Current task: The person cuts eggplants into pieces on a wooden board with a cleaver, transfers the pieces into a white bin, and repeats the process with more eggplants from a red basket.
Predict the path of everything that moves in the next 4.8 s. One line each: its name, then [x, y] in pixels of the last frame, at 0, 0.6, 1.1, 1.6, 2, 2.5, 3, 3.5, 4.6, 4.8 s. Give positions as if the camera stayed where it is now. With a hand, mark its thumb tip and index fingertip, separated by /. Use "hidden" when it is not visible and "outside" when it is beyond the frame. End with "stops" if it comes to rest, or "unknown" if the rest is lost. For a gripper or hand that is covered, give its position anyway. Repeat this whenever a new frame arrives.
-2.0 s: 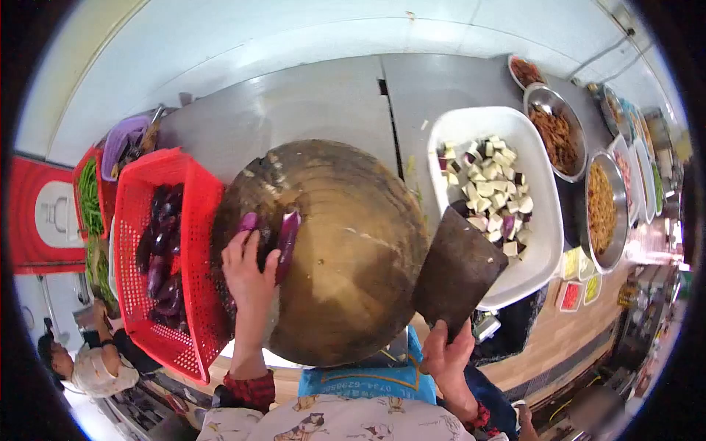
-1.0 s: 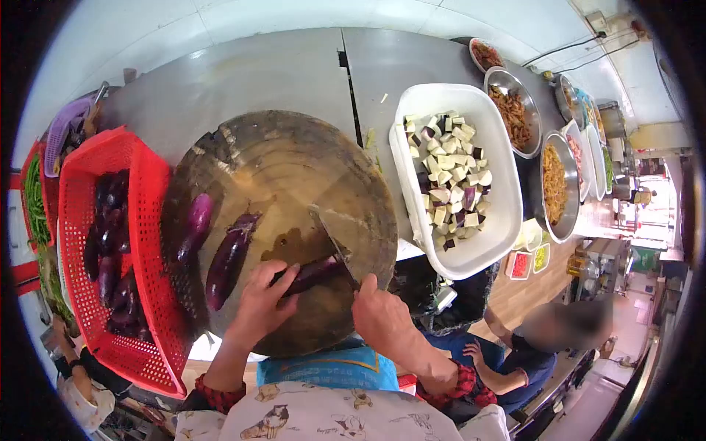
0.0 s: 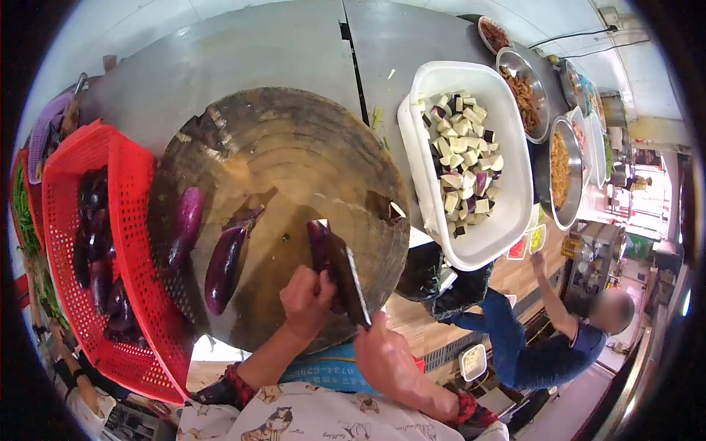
cleaver: [351, 281] [360, 275] [372, 251] [269, 285] [298, 270] [288, 285] [271, 294] [293, 291] [292, 284] [285, 281]
purple eggplant: [323, 259] [310, 270] stops
dark purple eggplant: [227, 262] [223, 250] [220, 267] [243, 298] [235, 282] [273, 291] [275, 287] [256, 301] [272, 284] [271, 285]
eggplant half: hidden [327, 197] [314, 216] stops
left hand: [326, 272]/[316, 287] [226, 284]/[215, 278] [222, 305]/[197, 288] [235, 332]/[222, 315] [229, 313]/[217, 296] [274, 301]/[265, 313] [279, 302]/[273, 304] [258, 316]/[251, 312] [289, 302]/[289, 291] [289, 302]/[288, 292]
right hand: [355, 334]/[370, 323] [370, 336]/[382, 320] [371, 305]/[386, 302] [309, 336]/[321, 332] [325, 330]/[338, 318] [314, 340]/[327, 331] [306, 339]/[317, 332] [326, 352]/[338, 344] [342, 332]/[350, 324] [343, 329]/[347, 326]

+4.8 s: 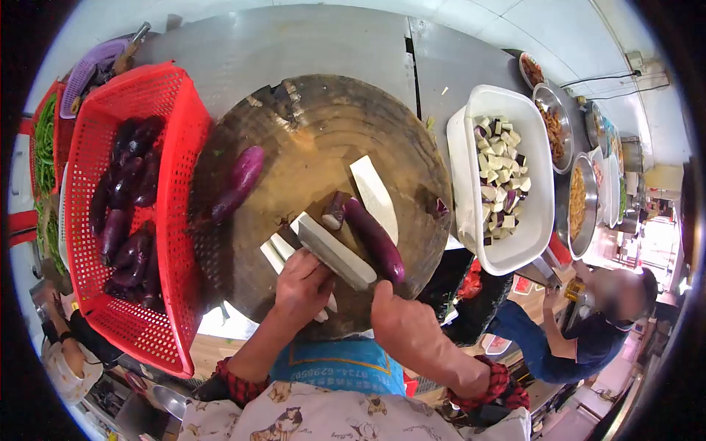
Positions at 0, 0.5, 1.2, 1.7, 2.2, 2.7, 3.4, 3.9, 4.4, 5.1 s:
cleaver: [334, 254] [390, 234] [379, 270] [347, 262] [323, 268] [294, 269] [269, 290] [381, 312] [328, 272] [543, 194]
dark purple eggplant: [313, 259] [322, 257] [305, 283] [305, 263] [295, 263] [293, 263] [292, 266] [304, 260] [311, 237] [533, 169]
left hand: [328, 278]/[332, 266] [313, 277]/[336, 259] [313, 314]/[309, 266] [306, 297]/[276, 255] [289, 296]/[268, 269] [277, 302]/[264, 280] [261, 317]/[236, 292] [308, 302]/[267, 246] [328, 285]/[307, 240] [547, 214]/[565, 172]
right hand: [383, 309]/[388, 305] [404, 296]/[422, 290] [406, 318]/[418, 311] [368, 327]/[381, 320] [348, 322]/[363, 317] [323, 317]/[337, 316] [303, 344]/[317, 341] [377, 350]/[380, 346] [331, 309]/[333, 304] [542, 245]/[544, 244]

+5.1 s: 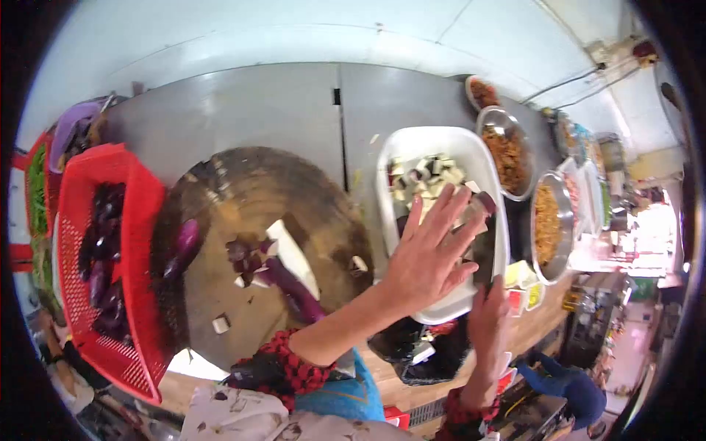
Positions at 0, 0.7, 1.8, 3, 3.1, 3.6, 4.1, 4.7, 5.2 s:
cleaver: [477, 237] [387, 280] [416, 331] [244, 324] [240, 324] [234, 308] [288, 314] [252, 298] [247, 304]
purple eggplant: [293, 289] [293, 289] [308, 310] [238, 315] [240, 314] [237, 308] [248, 311] [239, 311] [234, 310]
left hand: [462, 267]/[475, 220] [220, 264]/[213, 238] [293, 310]/[315, 300] [251, 343]/[250, 332] [252, 343]/[250, 334] [248, 339]/[248, 331] [249, 338]/[236, 319] [234, 335]/[228, 321] [237, 338]/[226, 323]
right hand: [476, 292]/[482, 290] [389, 334]/[388, 321] [404, 376]/[404, 370] [288, 367]/[292, 364] [288, 373]/[291, 370] [269, 345]/[275, 339] [308, 369]/[314, 363] [272, 350]/[281, 349] [268, 351]/[278, 349]

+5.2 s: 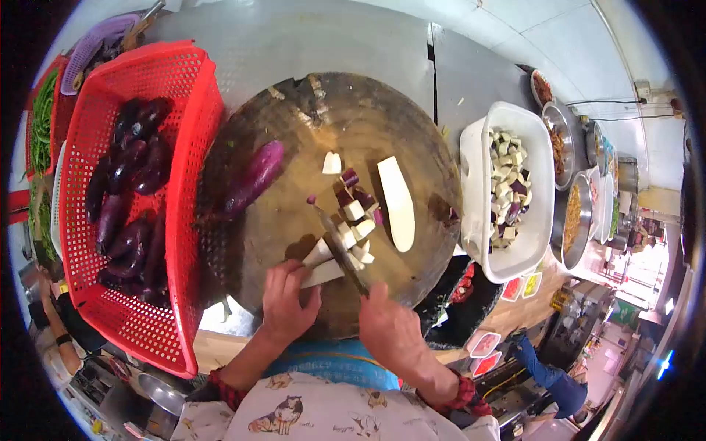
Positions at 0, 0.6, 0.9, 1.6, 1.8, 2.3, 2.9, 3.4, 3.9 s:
cleaver: [340, 249] [310, 263] [304, 274] [482, 251] [412, 269] [361, 233] [308, 272] [387, 263] [326, 270]
purple eggplant: [331, 256] [322, 259] [322, 260] [384, 255] [384, 255] [389, 205] [374, 208] stops
eggplant half: [397, 204] [397, 204] [397, 204] [413, 211] [283, 213] [311, 273] [313, 267] [328, 269] [321, 278]
left hand: [311, 289]/[306, 271] [293, 301]/[290, 290] [282, 302]/[283, 295] [396, 218]/[405, 196] [297, 239]/[271, 198] [306, 293]/[314, 287] [309, 299]/[315, 293] [304, 288]/[315, 260] [299, 312]/[296, 296]
right hand: [361, 304]/[375, 301] [338, 313]/[353, 310] [336, 319]/[350, 315] [466, 298]/[468, 285] [422, 319]/[428, 304] [388, 280]/[401, 275] [351, 320]/[357, 313] [399, 321]/[414, 315] [356, 315]/[370, 314]

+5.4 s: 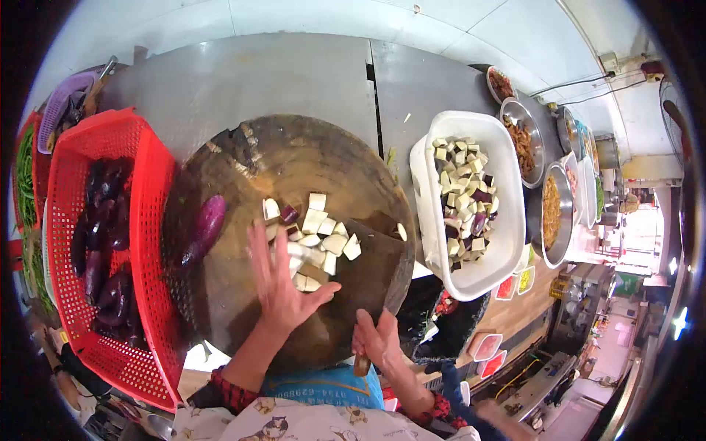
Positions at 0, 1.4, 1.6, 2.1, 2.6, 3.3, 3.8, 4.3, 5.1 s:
cleaver: [370, 270] [538, 222] [550, 240] [551, 291] [371, 247] [540, 238] [500, 248] [386, 296] [309, 251]
bright purple eggplant: [204, 229] [204, 229] [204, 229] [204, 229] [204, 229] [204, 229] [189, 221] [307, 316] [295, 298]
left hand: [337, 288]/[278, 230] [365, 276]/[374, 253] [358, 285]/[364, 275] [389, 332]/[388, 292] [323, 235]/[273, 186] [496, 228]/[503, 193] [210, 238]/[204, 205] [295, 309]/[272, 302] [293, 317]/[278, 303]
right hand: [361, 311]/[361, 317] [526, 259]/[529, 253] [533, 278]/[534, 272] [530, 327]/[533, 324] [373, 286]/[370, 287] [525, 278]/[526, 276] [487, 290]/[490, 286] [398, 346]/[408, 346] [335, 302]/[349, 294]

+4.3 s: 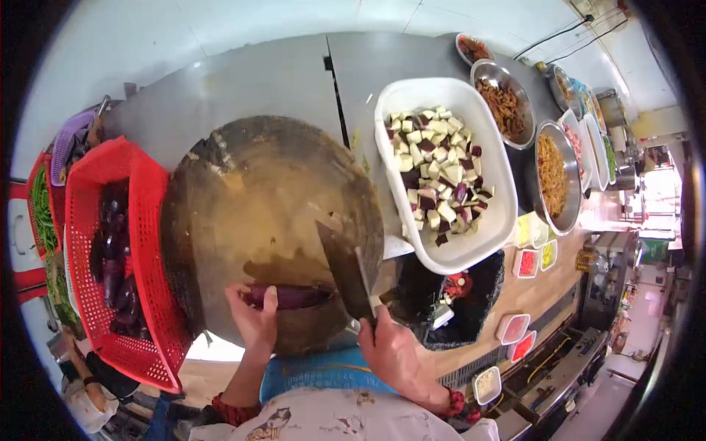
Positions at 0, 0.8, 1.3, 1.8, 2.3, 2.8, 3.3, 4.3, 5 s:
cleaver: [346, 270] [268, 230] [285, 247] [293, 239] [290, 284] [269, 272] [256, 285] [290, 246] [367, 259]
bright purple eggplant: [285, 297] [270, 279] [261, 280] [271, 276] [274, 273] [264, 285] [266, 281] [277, 265] [271, 284]
left hand: [269, 289]/[249, 283] [268, 297]/[250, 283] [260, 295]/[244, 295] [269, 283]/[258, 293] [276, 278]/[269, 290] [257, 307]/[256, 298] [262, 308]/[260, 295] [285, 279]/[287, 266] [264, 313]/[272, 263]
right hand: [363, 322]/[374, 322] [295, 277]/[309, 269] [306, 293]/[320, 286] [319, 294]/[331, 288] [302, 335]/[315, 332] [290, 323]/[303, 319] [283, 327]/[289, 323] [322, 298]/[335, 295] [370, 307]/[380, 300]

